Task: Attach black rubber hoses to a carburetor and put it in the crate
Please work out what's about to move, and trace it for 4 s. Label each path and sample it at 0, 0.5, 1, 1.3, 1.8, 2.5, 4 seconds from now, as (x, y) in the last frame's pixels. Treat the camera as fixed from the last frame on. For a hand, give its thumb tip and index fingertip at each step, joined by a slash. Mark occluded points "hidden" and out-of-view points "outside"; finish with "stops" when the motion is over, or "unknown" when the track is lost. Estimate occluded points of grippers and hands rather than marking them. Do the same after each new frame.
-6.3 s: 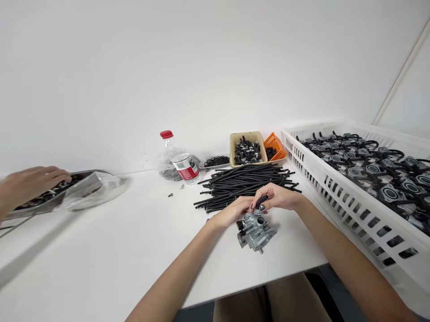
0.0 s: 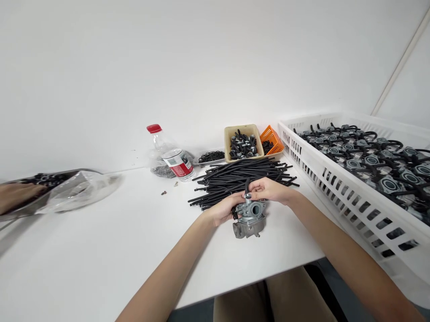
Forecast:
right hand: (245, 201)/(249, 199) (244, 202)/(249, 199) (244, 201)/(246, 201) (241, 201)/(250, 199) (245, 197)/(244, 195) (241, 191)/(248, 191) (243, 194)/(247, 194)

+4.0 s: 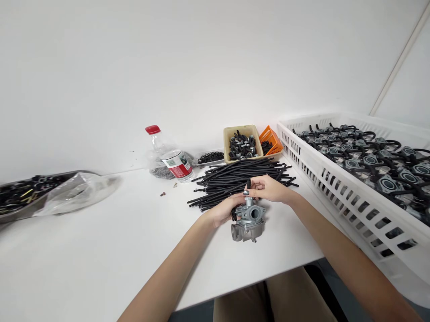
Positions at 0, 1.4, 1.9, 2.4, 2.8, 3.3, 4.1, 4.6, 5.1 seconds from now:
grey metal carburetor: (248, 221) (249, 221) (249, 221) (248, 203) (231, 186) (213, 178) (214, 178) (219, 180) (225, 183)
carburetor cap with black elbow: (249, 191) (250, 191) (250, 191) (256, 178) (224, 168) (197, 153) (201, 152) (208, 153) (219, 157)
black rubber hose: hidden hidden hidden hidden hidden hidden (284, 144) (271, 160) (269, 168)
left hand: (252, 200)/(253, 202) (252, 199)/(251, 201) (252, 200)/(252, 201) (245, 183)/(248, 190) (219, 173)/(234, 173) (196, 168)/(212, 164) (197, 169)/(213, 165) (204, 170)/(218, 167) (211, 170)/(220, 169)
right hand: (243, 194)/(247, 194) (239, 202)/(245, 199) (242, 203)/(245, 201) (246, 184)/(250, 185) (258, 166)/(253, 173) (249, 199)/(247, 200) (286, 160)/(279, 146) (260, 164)/(264, 171) (249, 173)/(259, 175)

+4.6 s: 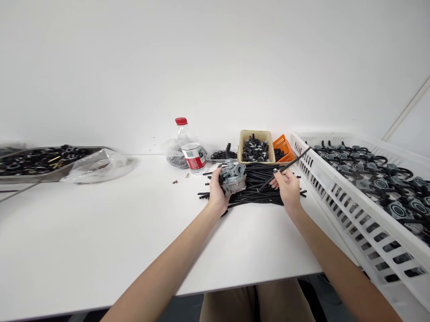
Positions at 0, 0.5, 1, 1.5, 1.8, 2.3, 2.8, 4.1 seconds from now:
carburetor cap with black elbow: (228, 152) (237, 157) (237, 157) (237, 157) (233, 156) (227, 156) (233, 156) (230, 152)
black rubber hose: (285, 168) (282, 175) (279, 178) (279, 179) (277, 180) (281, 181) (278, 184) (288, 197)
right hand: (275, 170)/(277, 177) (263, 177)/(271, 180) (256, 182)/(261, 186) (252, 188)/(256, 191) (252, 188)/(257, 192) (248, 192)/(253, 193) stops

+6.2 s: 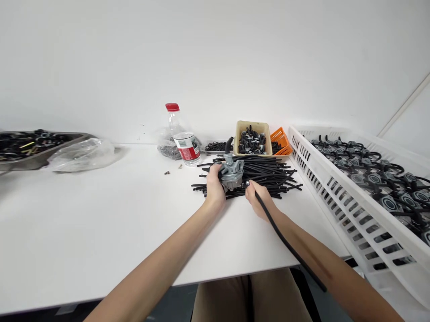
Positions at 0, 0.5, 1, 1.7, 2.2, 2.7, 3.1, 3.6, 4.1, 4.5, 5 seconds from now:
grey metal carburetor: (231, 173) (229, 172) (236, 177) (239, 180) (241, 184) (238, 175) (233, 172) (235, 173) (237, 176) stops
carburetor cap with black elbow: (228, 147) (225, 142) (234, 147) (244, 151) (247, 153) (235, 147) (233, 145) (238, 151) stops
black rubber hose: (277, 231) (282, 194) (256, 173) (249, 192) (248, 196) (232, 184) (238, 179) (239, 174) (241, 174) stops
left hand: (220, 162)/(226, 165) (219, 161)/(231, 162) (225, 163)/(235, 166) (224, 162)/(244, 168) (230, 166)/(250, 174) (230, 166)/(233, 160) (231, 166)/(226, 159) (236, 169)/(231, 160) (237, 169)/(232, 163) stops
right hand: (248, 184)/(253, 194) (251, 180)/(249, 197) (250, 182)/(257, 182) (251, 185)/(248, 162) (251, 193)/(253, 161) (253, 176)/(258, 164) (255, 178)/(256, 184) (248, 186)/(247, 185) (250, 183)/(251, 181) stops

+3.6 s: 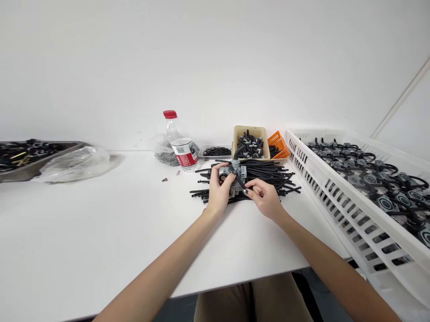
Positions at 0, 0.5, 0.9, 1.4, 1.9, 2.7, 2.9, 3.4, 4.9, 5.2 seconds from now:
grey metal carburetor: (234, 178) (236, 181) (237, 181) (237, 182) (238, 183) (238, 186) (234, 187) (237, 191) (250, 210) (250, 211)
carburetor cap with black elbow: (236, 156) (238, 157) (240, 158) (239, 158) (240, 161) (235, 157) (231, 157) (235, 161) (260, 182) (261, 183)
black rubber hose: (238, 179) (240, 179) (241, 179) (241, 181) (241, 179) (242, 191) (237, 194) (240, 203) (249, 223) (249, 223)
left hand: (235, 174)/(229, 165) (236, 174)/(230, 168) (237, 175)/(233, 168) (236, 176)/(232, 169) (235, 176)/(234, 169) (228, 169)/(242, 170) (227, 167)/(246, 170) (233, 171)/(252, 173) (249, 187)/(259, 201) (249, 187)/(260, 199)
right hand: (247, 190)/(245, 190) (249, 188)/(250, 186) (250, 185)/(252, 189) (250, 186)/(253, 187) (245, 189)/(253, 170) (257, 178)/(253, 170) (259, 178)/(254, 174) (257, 180)/(253, 175) (264, 184)/(259, 177) (266, 185)/(262, 181)

